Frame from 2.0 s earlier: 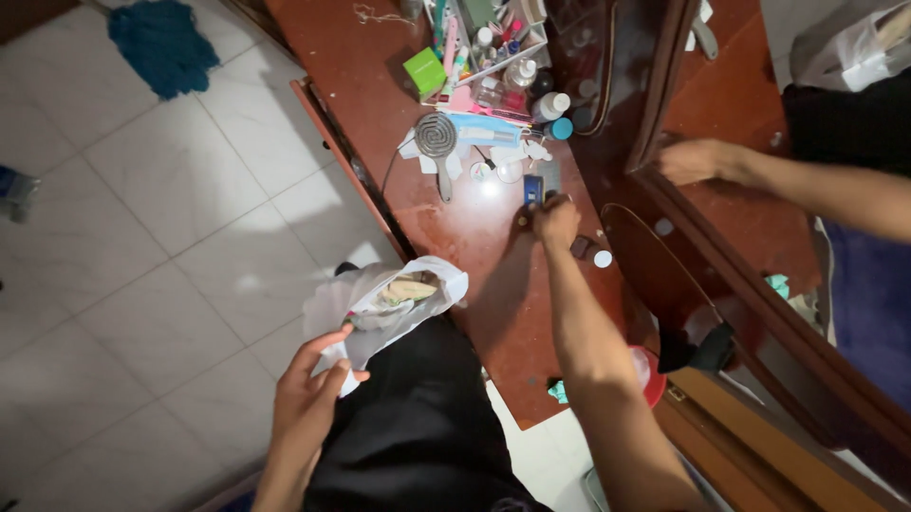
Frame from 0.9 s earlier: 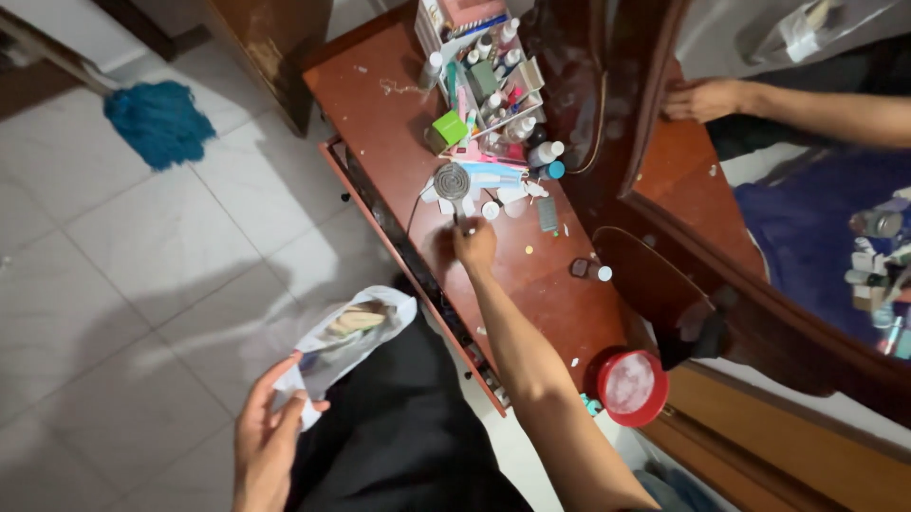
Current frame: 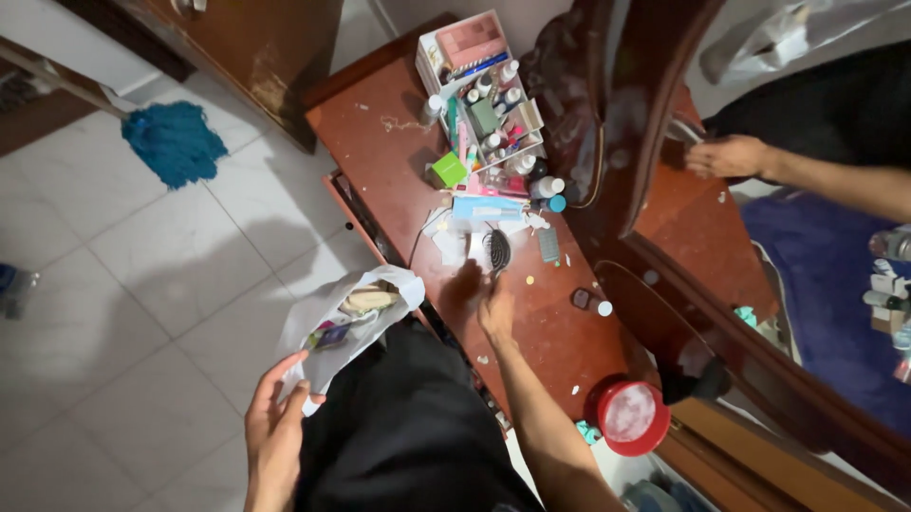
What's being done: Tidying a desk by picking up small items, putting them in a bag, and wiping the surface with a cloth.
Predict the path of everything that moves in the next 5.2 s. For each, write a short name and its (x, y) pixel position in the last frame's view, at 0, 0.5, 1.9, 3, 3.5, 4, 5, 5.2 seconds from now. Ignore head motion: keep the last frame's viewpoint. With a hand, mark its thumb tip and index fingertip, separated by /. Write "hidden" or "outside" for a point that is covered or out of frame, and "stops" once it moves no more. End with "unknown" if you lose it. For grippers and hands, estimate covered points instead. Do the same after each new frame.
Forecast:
white plastic bag: (349, 320) (358, 339) (229, 343) hidden hidden (335, 440) (269, 405) (272, 400)
grey round hairbrush: (497, 253) (480, 279) (349, 366) outside outside hidden hidden hidden
left hand: (306, 384)/(301, 356) (310, 371)/(307, 345) (226, 369)/(225, 361) unknown
right hand: (487, 280)/(487, 279) (480, 306)/(485, 302) (338, 405)/(328, 406) outside outside outside (441, 458)/(441, 449) (456, 407)/(455, 401)

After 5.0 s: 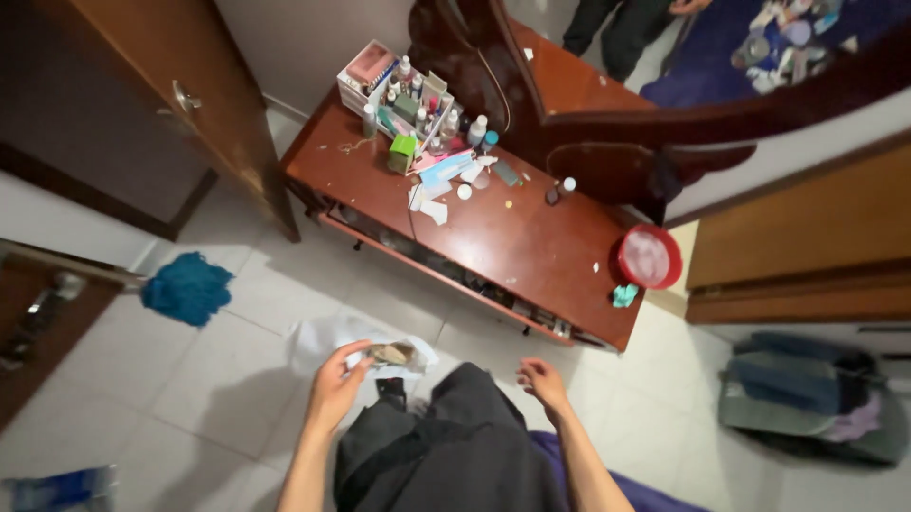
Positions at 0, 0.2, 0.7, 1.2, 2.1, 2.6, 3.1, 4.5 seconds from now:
white plastic bag: (363, 351) (363, 354) (374, 364) (429, 411) (436, 305) (431, 290) (450, 267) (454, 283)
small blue box: hidden hidden (357, 371) (415, 418) (420, 316) (416, 300) (427, 280) (436, 287)
teal and silver blister pack: (505, 172) (505, 172) (505, 172) (511, 168) (530, 130) (519, 134) hidden hidden
left hand: (369, 361)/(370, 344) (345, 366)/(344, 348) (357, 399)/(350, 387) (398, 472)/(392, 456) (425, 342)/(412, 334) (422, 326)/(411, 319) (440, 300)/(419, 290) (447, 319)/(430, 309)
right hand: (522, 367)/(519, 363) (508, 315)/(506, 314) (509, 222)/(513, 221) (507, 187)/(528, 178) (537, 162)/(540, 173) (523, 161)/(531, 170) (461, 278)/(440, 266) (488, 202)/(477, 179)

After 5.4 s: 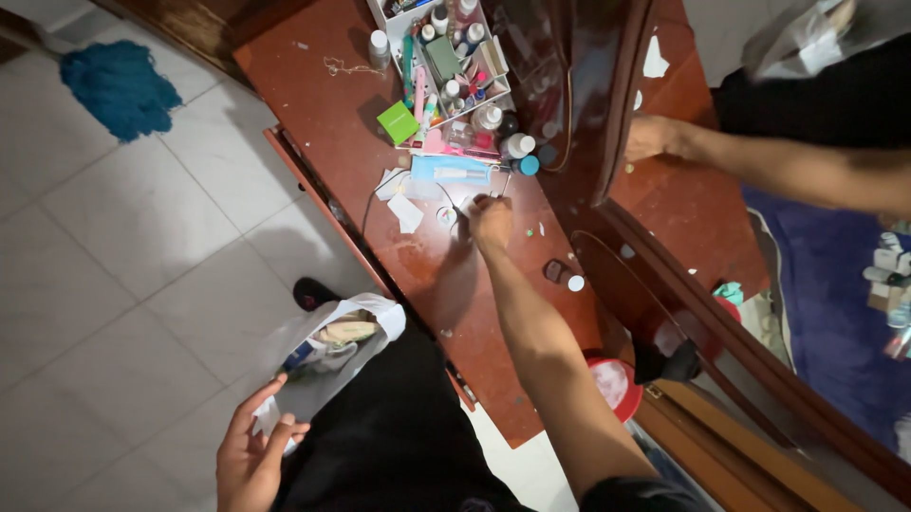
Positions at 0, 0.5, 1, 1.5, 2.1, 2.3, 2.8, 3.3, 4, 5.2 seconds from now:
white plastic bag: (327, 356) (321, 342) (332, 362) (339, 338) (310, 346) (307, 363) (304, 329) (304, 337) (310, 343) (315, 348)
small blue box: (298, 357) (293, 347) (295, 367) (288, 360) (278, 352) (279, 346) (281, 333) hidden hidden hidden
crumpled white paper scraps: (487, 203) (496, 198) (494, 205) (295, 396) hidden hidden hidden hidden hidden hidden
white paper piece: (406, 213) (406, 213) (406, 213) (406, 213) (406, 209) (406, 220) (312, 336) hidden hidden hidden
blue face mask: (450, 171) (450, 171) (450, 171) (450, 171) (450, 171) (450, 171) (450, 171) (455, 171) (453, 190) (489, 203)
left hand: (288, 416)/(281, 385) (294, 417)/(286, 386) (290, 421)/(281, 389) (296, 402)/(279, 355) (287, 408)/(272, 365) (280, 408)/(266, 369) (285, 403)/(267, 343) (275, 415)/(250, 353) (276, 420)/(257, 368) (279, 417)/(268, 365)
right hand: (474, 205)/(471, 207) (502, 201)/(497, 195) (497, 212)/(497, 210) (321, 380)/(318, 370) (402, 223)/(419, 204) (415, 224)/(414, 225) (320, 350)/(298, 332) (420, 202)/(431, 180) (433, 201)/(434, 203) (512, 195)/(501, 188)

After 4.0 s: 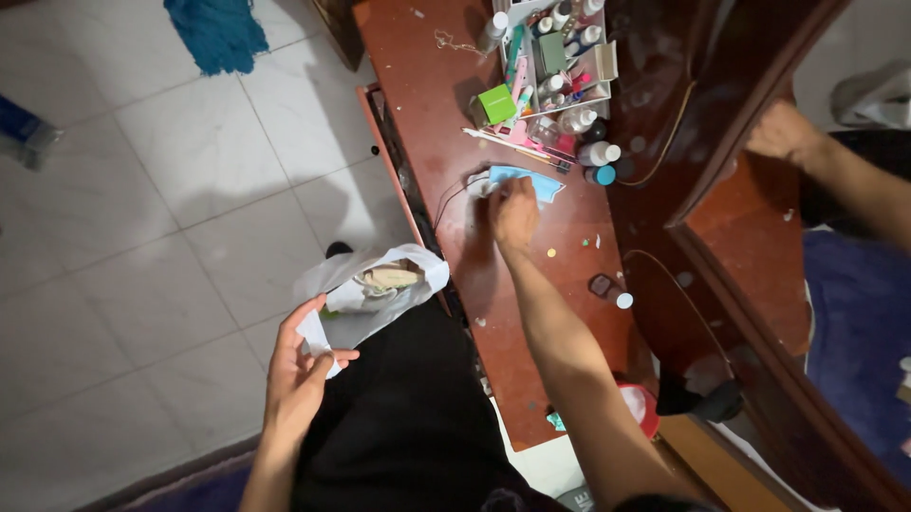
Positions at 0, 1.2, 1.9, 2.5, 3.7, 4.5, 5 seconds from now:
white plastic bag: (373, 292) (377, 296) (376, 300) (344, 320) (230, 327) (291, 320) (299, 310)
blue face mask: (524, 182) (570, 198) (358, 284) (335, 309) (208, 324) (280, 312) (292, 298)
thin black cable: (453, 193) (453, 193) (453, 193) (453, 193) (452, 211) (434, 250) (424, 256)
small round white cap: (506, 202) (506, 202) (506, 202) (506, 202) (506, 202) (506, 202) (474, 245)
left hand: (328, 355)/(321, 302) (332, 353)/(332, 302) (331, 365)/(330, 308) (313, 376)/(306, 325) (191, 385)/(193, 355) (246, 365)/(251, 338) (257, 361)/(261, 333)
right hand: (501, 189)/(500, 190) (594, 195)/(585, 186) (364, 301)/(367, 303) (352, 342)/(336, 328) (432, 270)/(464, 257) (420, 273)/(432, 312) (462, 248)/(478, 236)

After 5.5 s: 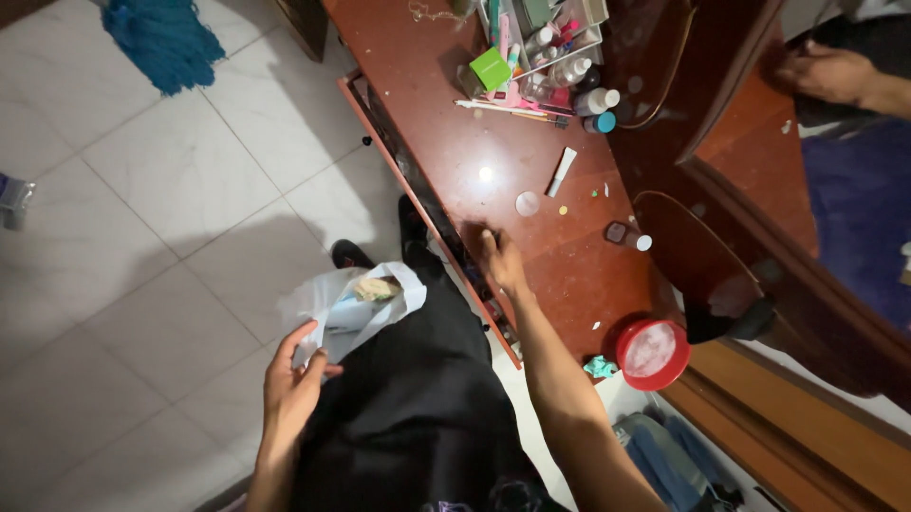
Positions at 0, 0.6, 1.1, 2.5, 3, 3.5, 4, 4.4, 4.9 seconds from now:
white plastic bag: (353, 309) (345, 297) (335, 318) (335, 296) (325, 330) (292, 344) (315, 324) (291, 305) (293, 255)
blue face mask: (346, 307) (334, 290) (322, 319) (327, 291) (316, 324) (293, 341) (307, 315) (271, 295) hidden
small round white cap: (488, 236) hidden hidden (469, 275) (454, 248) (462, 252) hidden hidden hidden
left hand: (322, 352)/(317, 324) (308, 350)/(306, 323) (300, 361)/(294, 333) (293, 328)/(291, 298) (277, 379)/(277, 349) (264, 385)/(265, 354) (266, 368)/(268, 335) (245, 335)/(239, 307) (253, 319)/(236, 298)
right hand: (487, 230)/(487, 244) (453, 257)/(446, 270) (456, 268)/(454, 264) (465, 279)/(466, 276) (452, 260)/(459, 250) (461, 263)/(471, 261) (438, 272)/(445, 271) (477, 225)/(471, 211) (510, 133)/(503, 104)

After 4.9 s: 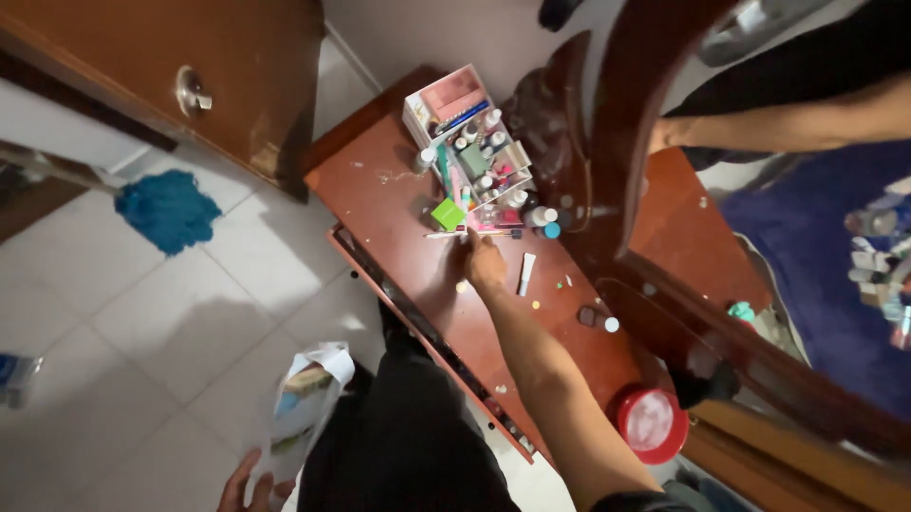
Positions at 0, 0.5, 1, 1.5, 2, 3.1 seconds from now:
white plastic bag: (306, 401) (334, 388) (330, 366) (345, 360) (352, 355) (372, 352)
pink and white makeup brushes: (471, 233) (474, 253) (477, 255) (519, 288) (555, 307) (507, 296)
thin brown makeup brush: (500, 233) (509, 257) (512, 279) (516, 302) (519, 326) hidden
left hand: (276, 472)/(258, 454) (287, 444)/(279, 419) (291, 421)/(283, 399) (299, 414)/(291, 389) (310, 403)/(304, 380) (331, 399)/(327, 376)
right hand: (478, 252)/(468, 229) (483, 258)/(481, 250) (474, 255)/(472, 260) (512, 295)/(520, 302) (546, 294)/(545, 319) (488, 314)/(508, 308)

